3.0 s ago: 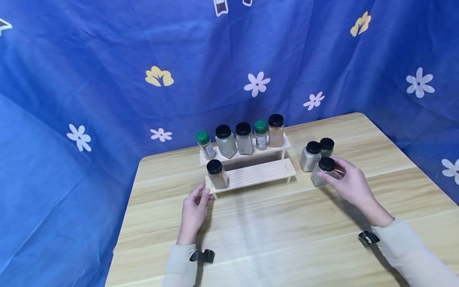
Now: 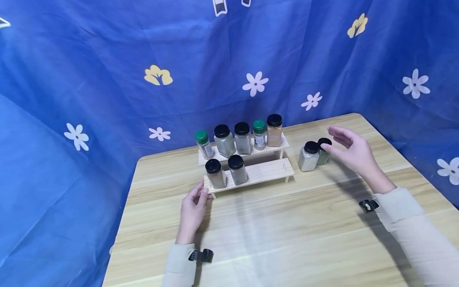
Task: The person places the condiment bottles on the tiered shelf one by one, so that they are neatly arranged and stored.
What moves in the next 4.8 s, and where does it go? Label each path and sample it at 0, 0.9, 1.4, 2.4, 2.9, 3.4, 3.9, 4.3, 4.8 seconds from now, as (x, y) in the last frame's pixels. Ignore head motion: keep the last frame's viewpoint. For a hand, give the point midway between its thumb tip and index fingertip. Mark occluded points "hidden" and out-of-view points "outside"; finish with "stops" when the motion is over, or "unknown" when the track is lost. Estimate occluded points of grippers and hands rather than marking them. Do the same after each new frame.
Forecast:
black-lidded jar of dark green herbs: (323, 151) (324, 151) (333, 149) (289, 149) (256, 164) stops
right hand: (315, 137) (313, 150) (327, 146) (283, 146) (246, 160) (245, 163) (260, 153) (292, 137) (299, 150)

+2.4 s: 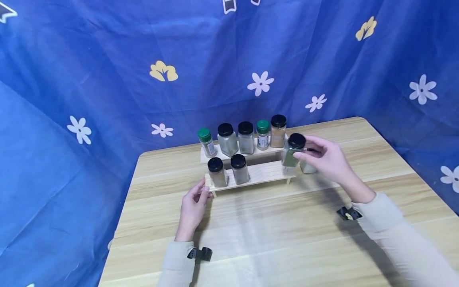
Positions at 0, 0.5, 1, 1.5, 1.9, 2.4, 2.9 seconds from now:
black-lidded jar of dark green herbs: (293, 151) (259, 165) stops
right hand: (286, 147) (249, 160) (247, 162) (263, 153) (296, 138) (302, 152) (303, 157)

